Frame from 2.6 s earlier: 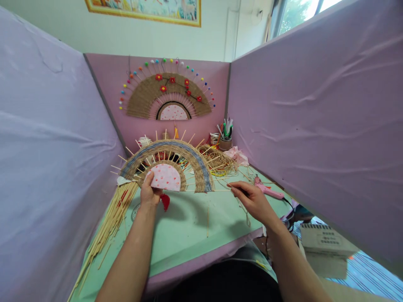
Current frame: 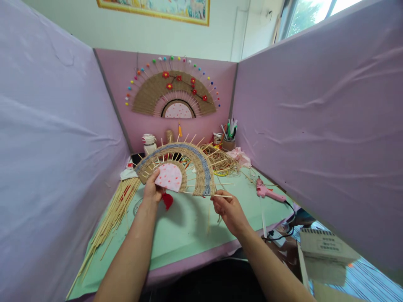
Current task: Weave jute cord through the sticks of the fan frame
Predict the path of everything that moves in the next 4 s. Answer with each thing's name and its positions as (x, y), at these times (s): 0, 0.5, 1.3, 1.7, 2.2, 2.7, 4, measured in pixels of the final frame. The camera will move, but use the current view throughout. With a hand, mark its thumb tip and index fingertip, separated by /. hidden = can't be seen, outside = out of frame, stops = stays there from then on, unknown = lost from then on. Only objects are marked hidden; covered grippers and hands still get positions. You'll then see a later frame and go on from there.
semicircular woven stick fan frame: (174, 163) (176, 166) (175, 171) (179, 175) (180, 177) (177, 180) (169, 194)
strand of jute cord: (213, 197) (215, 198) (229, 199) (217, 196) (218, 198) (228, 196) (208, 199)
left hand: (161, 171)/(161, 166) (162, 172)/(165, 167) (160, 175)/(161, 172) (165, 176)/(167, 173) (166, 177)/(167, 175) (164, 179)/(165, 177) (157, 187)/(157, 186)
right hand: (214, 195)/(213, 200) (216, 198)/(217, 202) (235, 193)/(234, 193) (219, 194)/(218, 196) (220, 194)/(221, 197) (234, 190)/(234, 191) (211, 195)/(212, 198)

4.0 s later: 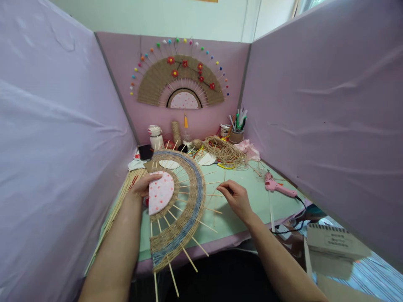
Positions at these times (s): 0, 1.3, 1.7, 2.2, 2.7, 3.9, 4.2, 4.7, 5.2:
semicircular woven stick fan frame: (176, 185) (183, 191) (184, 192) (185, 196) (185, 194) (189, 202) stops
strand of jute cord: (215, 191) (218, 189) (224, 184) (224, 181) (212, 177) (213, 166) (207, 172) (205, 165) (206, 152)
left hand: (163, 179)/(164, 177) (173, 185)/(173, 184) (173, 186)/(173, 185) (173, 188)/(175, 188) (174, 181)/(174, 184) (180, 185)/(181, 186) stops
right hand: (219, 187)/(219, 191) (218, 186)/(222, 191) (228, 181)/(225, 180) (227, 176)/(227, 177) (210, 175)/(210, 179) (213, 165)/(213, 167) (206, 171)/(205, 175) (206, 163)/(204, 166) (206, 153)/(205, 154)

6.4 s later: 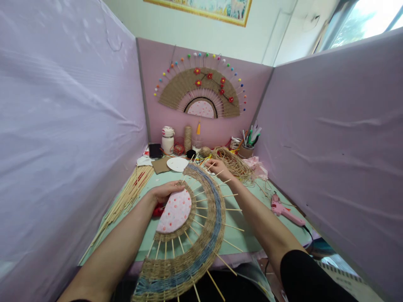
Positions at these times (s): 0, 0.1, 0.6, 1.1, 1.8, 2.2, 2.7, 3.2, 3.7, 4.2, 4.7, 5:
strand of jute cord: (204, 164) (203, 165) (204, 160) (205, 160) (205, 146) (199, 149) (194, 150) (190, 151) (207, 148) (211, 159) (215, 158) (216, 155)
left hand: (186, 189)/(187, 189) (186, 189)/(187, 188) (188, 185)/(190, 183) (200, 159)/(206, 157) (200, 163)/(206, 160) (202, 162)/(206, 159) (203, 162)/(209, 161) (204, 163)/(204, 160) (205, 163)/(203, 161) (205, 164)/(202, 159) (203, 163)/(199, 159) (203, 161)/(197, 160)
right hand: (205, 164)/(206, 168) (201, 168)/(202, 171) (202, 162)/(204, 164) (205, 160)/(206, 162) (207, 146)/(206, 145) (200, 150)/(201, 149) (196, 154)/(193, 152) (192, 155)/(190, 153) (206, 147)/(208, 152) (214, 148)/(211, 161) (216, 151)/(212, 165) (217, 151)/(215, 161)

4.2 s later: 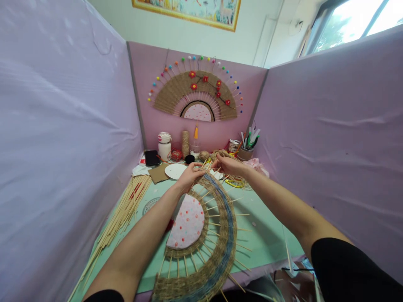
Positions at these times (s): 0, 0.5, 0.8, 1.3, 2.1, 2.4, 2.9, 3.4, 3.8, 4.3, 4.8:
semicircular woven stick fan frame: (207, 219) (205, 220) (204, 221) (204, 220) (200, 225) (199, 225) (192, 228) (190, 225) (190, 225) stops
strand of jute cord: (213, 164) (216, 164) (218, 161) (217, 168) (215, 181) (216, 182) (215, 184) (223, 170) (225, 182) (222, 186) (218, 198)
left hand: (207, 171)/(203, 166) (206, 170)/(200, 166) (204, 168)/(199, 167) (204, 169)/(199, 167) (196, 176)/(199, 166) (196, 178)/(203, 170) (186, 179)/(191, 166) (183, 179)/(188, 167) stops
right hand: (215, 153)/(212, 167) (218, 157)/(214, 171) (219, 156)/(217, 167) (222, 161)/(218, 169) (220, 169)/(214, 185) (221, 167)/(214, 185) (225, 169)/(214, 187) (224, 169)/(225, 174) (227, 181)/(225, 185) (225, 184)/(222, 188) (219, 200)/(217, 203)

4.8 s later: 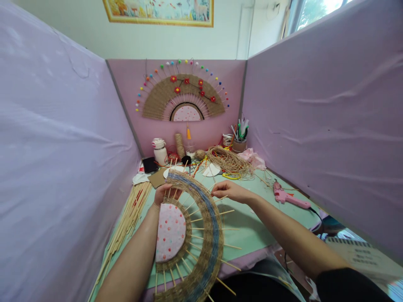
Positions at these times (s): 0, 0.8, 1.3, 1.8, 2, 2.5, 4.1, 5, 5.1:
semicircular woven stick fan frame: (187, 221) (184, 220) (178, 211) (183, 209) (184, 210) (184, 212) (200, 185) (190, 176) (188, 176)
strand of jute cord: (212, 193) (216, 185) (208, 176) (204, 185) (206, 187) (206, 191) (224, 185) (218, 177) (216, 175)
right hand: (212, 195)/(212, 198) (217, 182)/(216, 187) (219, 166)/(208, 177) (209, 174)/(202, 186) (205, 184)/(205, 191) (206, 193)/(204, 198) (215, 179)/(207, 179) (220, 173)/(215, 177) (219, 175)/(215, 175)

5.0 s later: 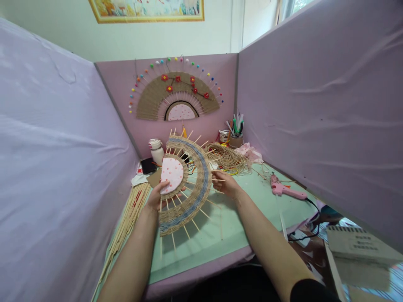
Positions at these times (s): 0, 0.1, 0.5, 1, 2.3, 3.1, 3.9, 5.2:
semicircular woven stick fan frame: (186, 174) (184, 174) (180, 173) (178, 173) (176, 170) (174, 167) (176, 163) (179, 155)
left hand: (170, 183)/(176, 175) (168, 182)/(173, 174) (165, 181)/(170, 173) (163, 181)/(167, 173) (161, 179)/(166, 173) (162, 178)/(164, 171) (170, 180)/(172, 172) (177, 171)/(180, 165)
right hand: (214, 170)/(210, 174) (213, 172)/(210, 172) (214, 170)/(209, 169) (220, 166)/(216, 168) (211, 175)/(206, 173) (214, 170)/(212, 170) (208, 177)/(205, 173) (210, 175)/(207, 174)

